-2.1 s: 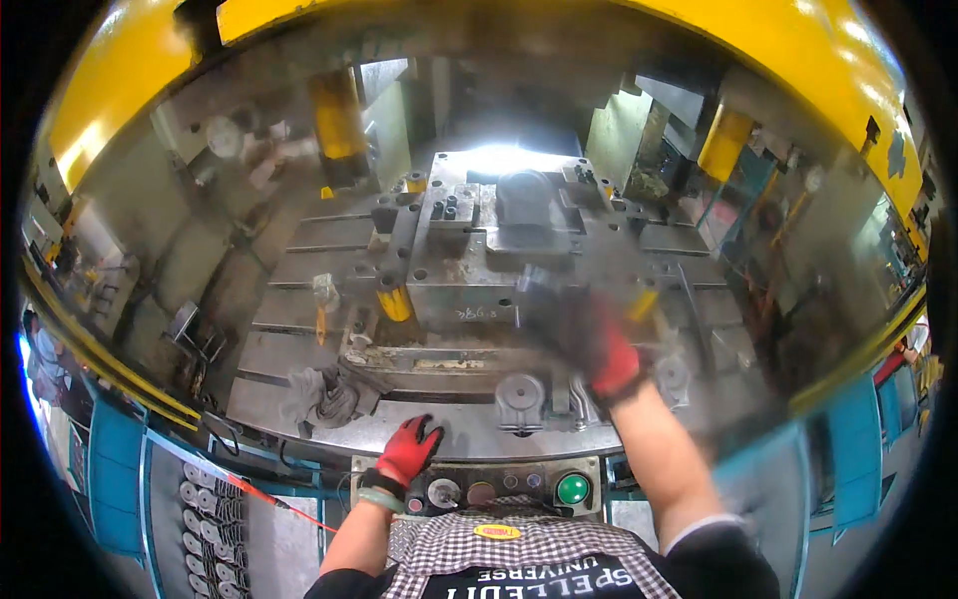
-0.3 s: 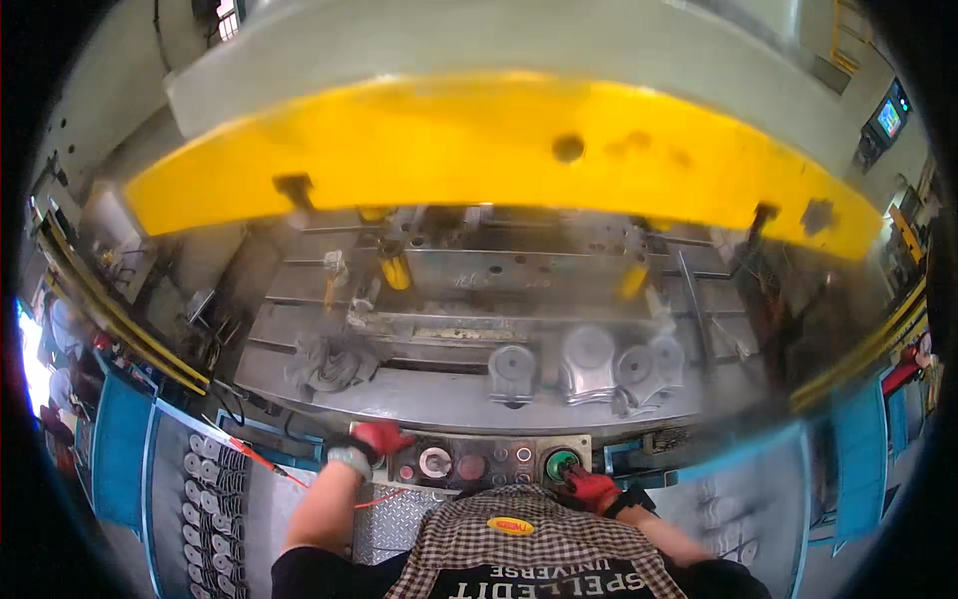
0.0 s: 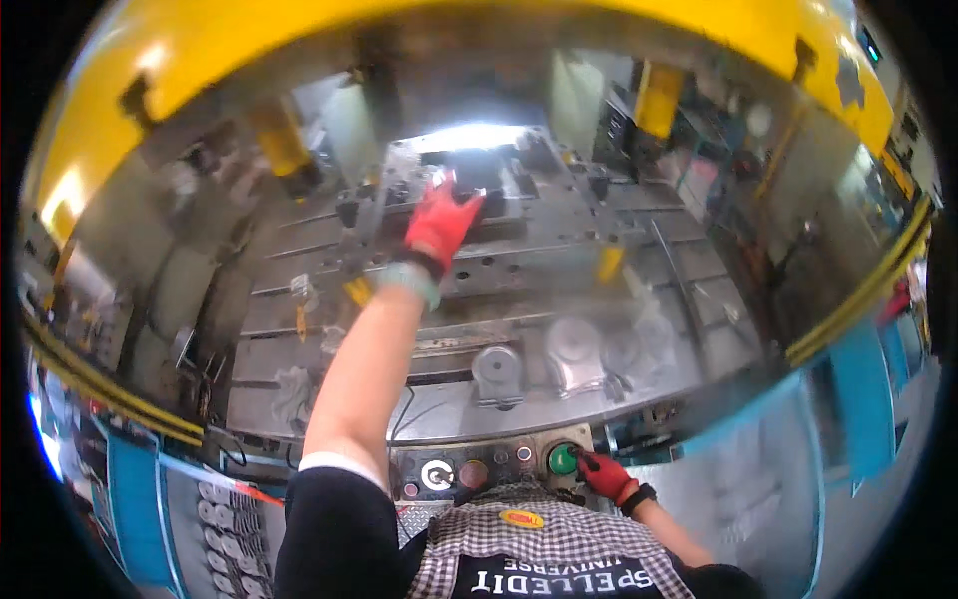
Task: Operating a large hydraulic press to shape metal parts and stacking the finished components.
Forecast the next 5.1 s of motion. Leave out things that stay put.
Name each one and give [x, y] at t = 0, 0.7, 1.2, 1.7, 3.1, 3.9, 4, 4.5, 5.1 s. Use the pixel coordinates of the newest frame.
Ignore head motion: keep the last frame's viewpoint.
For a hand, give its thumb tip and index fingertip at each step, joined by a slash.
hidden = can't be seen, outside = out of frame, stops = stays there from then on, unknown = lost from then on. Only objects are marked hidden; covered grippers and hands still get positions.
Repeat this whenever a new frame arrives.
round-headed stamped metal bracket: [488, 177] [423, 189] [437, 374] [444, 379] stops
round-headed stamped metal bracket: [623, 353] [640, 357] [650, 351] [496, 185] [480, 176] [480, 176] [480, 176] [480, 176] [472, 177]
left hand: [485, 202]/[460, 181] [420, 173]/[435, 172] [447, 392]/[427, 368] [459, 403]/[433, 377] [375, 476]/[345, 471] [376, 477]/[342, 472] [376, 475]/[343, 471] [439, 225]/[432, 215] [450, 168]/[450, 149]
right hand: [581, 465]/[579, 457] [662, 360]/[635, 364] [691, 375]/[661, 369] [549, 202]/[515, 190] [566, 487]/[568, 465] [568, 485]/[570, 465] [567, 485]/[570, 465] [573, 470]/[570, 458] [684, 373]/[664, 361]

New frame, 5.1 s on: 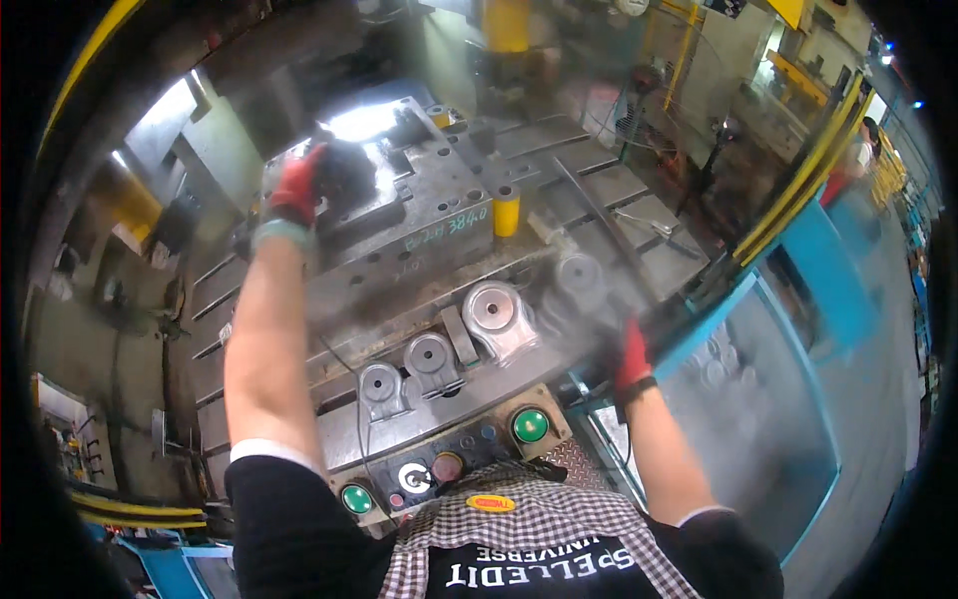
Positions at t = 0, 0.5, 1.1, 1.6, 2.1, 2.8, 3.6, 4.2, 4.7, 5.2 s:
round-headed stamped metal bracket: [346, 172] [309, 405] [382, 382] stops
round-headed stamped metal bracket: [495, 317] [495, 317] [495, 317] [495, 317] [496, 335] [534, 304] [526, 315] [510, 324] [507, 315] [440, 234]
left hand: [318, 171]/[315, 152] [311, 424]/[296, 399] [419, 403]/[383, 377] [428, 399]/[394, 370] [505, 371]/[475, 323] [544, 321]/[515, 278] [526, 315]/[507, 291] [506, 338]/[495, 302] [491, 342]/[492, 315] [354, 367]/[345, 347]
right hand: [627, 308]/[603, 301] [563, 335]/[533, 329] [502, 373]/[495, 350] [531, 325]/[537, 297] [525, 363]/[538, 335] [574, 310]/[529, 328] [568, 326]/[547, 340] [561, 316]/[540, 340] [535, 293]/[507, 304] [489, 246]/[455, 254]

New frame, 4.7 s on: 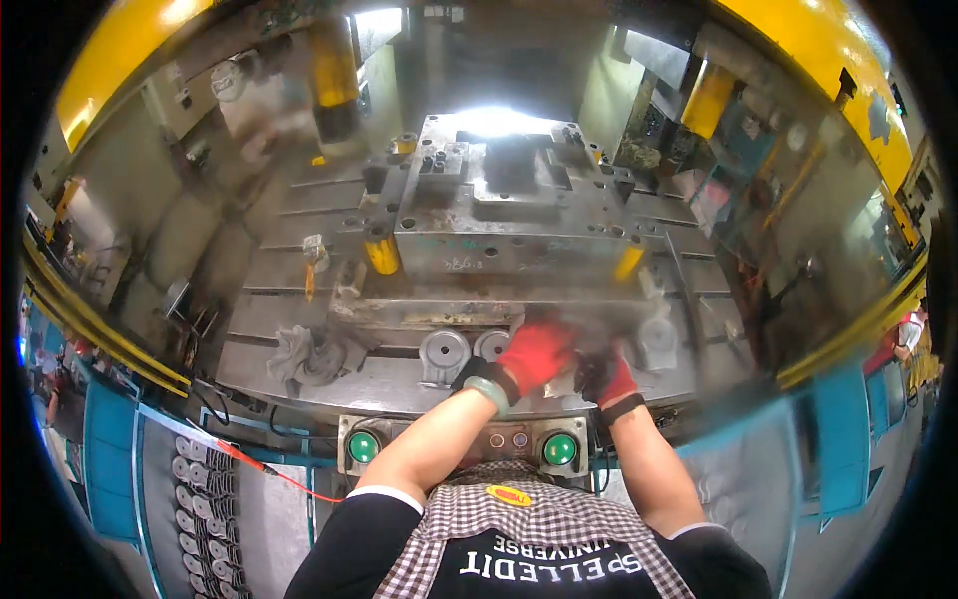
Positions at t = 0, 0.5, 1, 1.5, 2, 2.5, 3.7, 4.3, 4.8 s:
round-headed stamped metal bracket: [587, 341] [569, 248] [510, 171] [514, 162] [514, 162] [514, 162] [514, 162] [474, 165] [445, 354]
left hand: [570, 357]/[581, 334] [441, 326]/[439, 305] [325, 365]/[325, 352] [364, 392]/[365, 384] [392, 466]/[376, 446] [384, 461]/[370, 444] [526, 175]/[495, 142] [478, 181]/[485, 165] [462, 385]/[439, 344]
right hand: [614, 334]/[586, 333] [605, 276]/[576, 270] [543, 117]/[515, 113] [554, 286]/[531, 295] [568, 480]/[566, 462] [561, 468]/[558, 455] [572, 479]/[570, 455] [572, 476]/[573, 451] [531, 426]/[526, 392]

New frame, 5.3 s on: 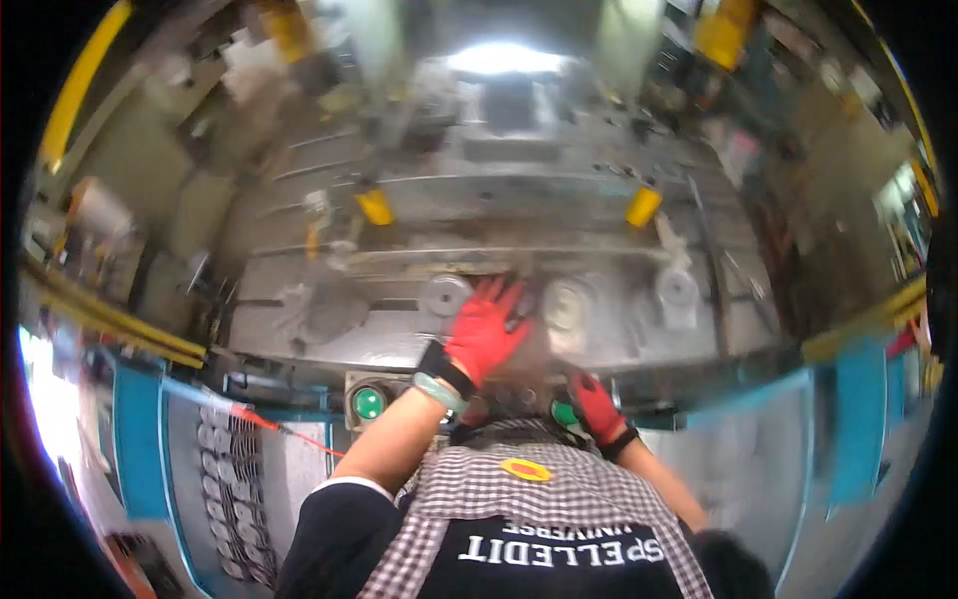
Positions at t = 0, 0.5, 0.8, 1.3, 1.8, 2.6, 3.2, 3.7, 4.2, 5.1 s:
round-headed stamped metal bracket: [564, 311] [564, 311] [573, 312] [578, 323] [568, 207] [522, 94] stops
gray cloth rag: [320, 310] [320, 310] [320, 310] [320, 310] [320, 310] [334, 304] [328, 302] [271, 281] [311, 159] [493, 114]
left hand: [523, 318]/[512, 280] [316, 301]/[290, 289] [559, 310]/[564, 272] [580, 321]/[586, 290] [509, 194]/[511, 164] [311, 315]/[304, 308] [321, 314]/[307, 305] [222, 210]/[224, 190] [256, 206]/[266, 151] [456, 104]/[476, 95]
right hand: [574, 385]/[568, 377] [609, 392]/[603, 383] [588, 354]/[571, 342] [593, 351]/[567, 351] [630, 260]/[582, 238] [578, 86]/[530, 91] [545, 231]/[488, 250] [453, 265]/[428, 269] [391, 126]/[370, 111] [510, 7]/outside

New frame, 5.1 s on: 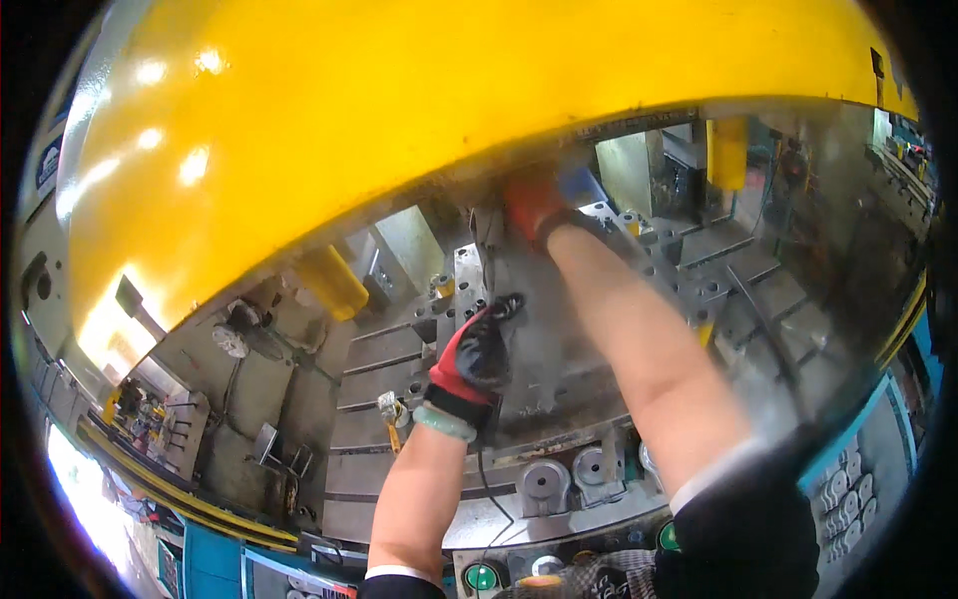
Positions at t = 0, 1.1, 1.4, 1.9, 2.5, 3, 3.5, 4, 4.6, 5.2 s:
gray cloth rag: [531, 322] [538, 302] [533, 299] [556, 318] [378, 421] [320, 493] [380, 521] stops
left hand: [494, 319]/[509, 302] [499, 355]/[522, 342] [499, 331]/[523, 318] [502, 378]/[514, 352] [347, 435]/[375, 407] [343, 491]/[327, 484] [428, 535]/[417, 529] [468, 587]/[457, 558] [484, 568]/[444, 562] [483, 564]/[448, 558]
right hand: [508, 191]/[507, 172] [563, 195]/[534, 186] [575, 192]/[542, 177] [616, 196]/[584, 177] [389, 408]/[373, 390] [572, 572]/[550, 559] [697, 517]/[700, 508] [668, 524]/[697, 491] stops

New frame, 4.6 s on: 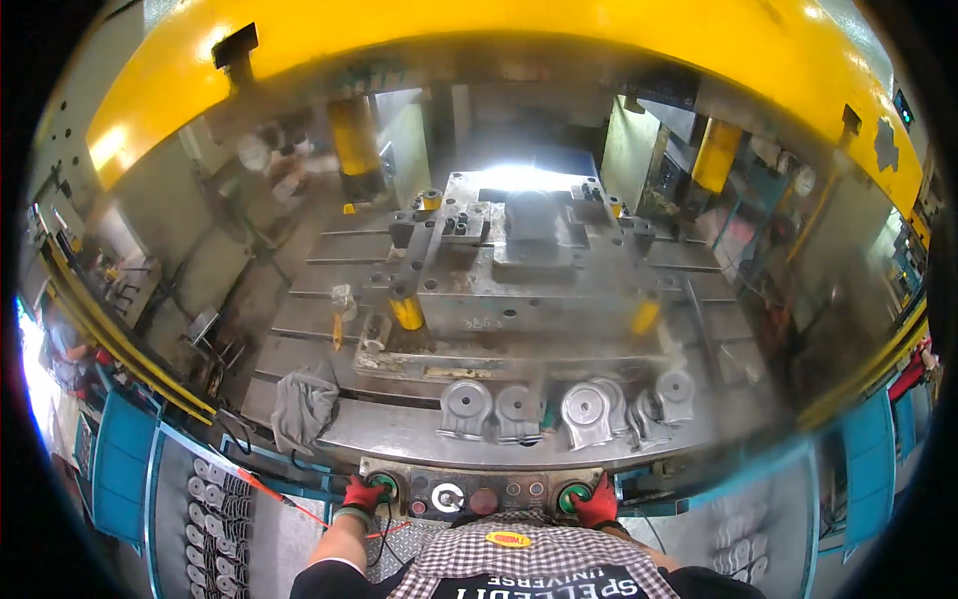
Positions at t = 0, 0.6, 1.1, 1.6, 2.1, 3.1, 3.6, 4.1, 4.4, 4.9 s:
round-headed stamped metal bracket: [531, 220] [531, 220] [531, 220] [531, 220] [541, 220] [411, 400] stops
round-headed stamped metal bracket: [585, 413] [585, 413] [585, 413] [585, 413] [585, 413] [589, 408] [590, 402] [552, 277] [542, 211] [539, 223]
left hand: [387, 489]/[350, 474] [387, 486]/[354, 472] [388, 484]/[354, 472] [483, 262]/[478, 243] [557, 220]/[531, 191] [421, 423]/[402, 394] [422, 431]/[406, 403] [388, 414]/[379, 398] [364, 428]/[355, 412] [415, 409]/[410, 387]
right hand: [568, 497]/[609, 472] [568, 497]/[609, 473] [569, 494]/[609, 470] [583, 488]/[607, 475] [606, 472]/[596, 464] [633, 432]/[598, 424] [626, 391]/[597, 389] [623, 329]/[588, 308] [578, 202]/[554, 186] [589, 253]/[541, 252]

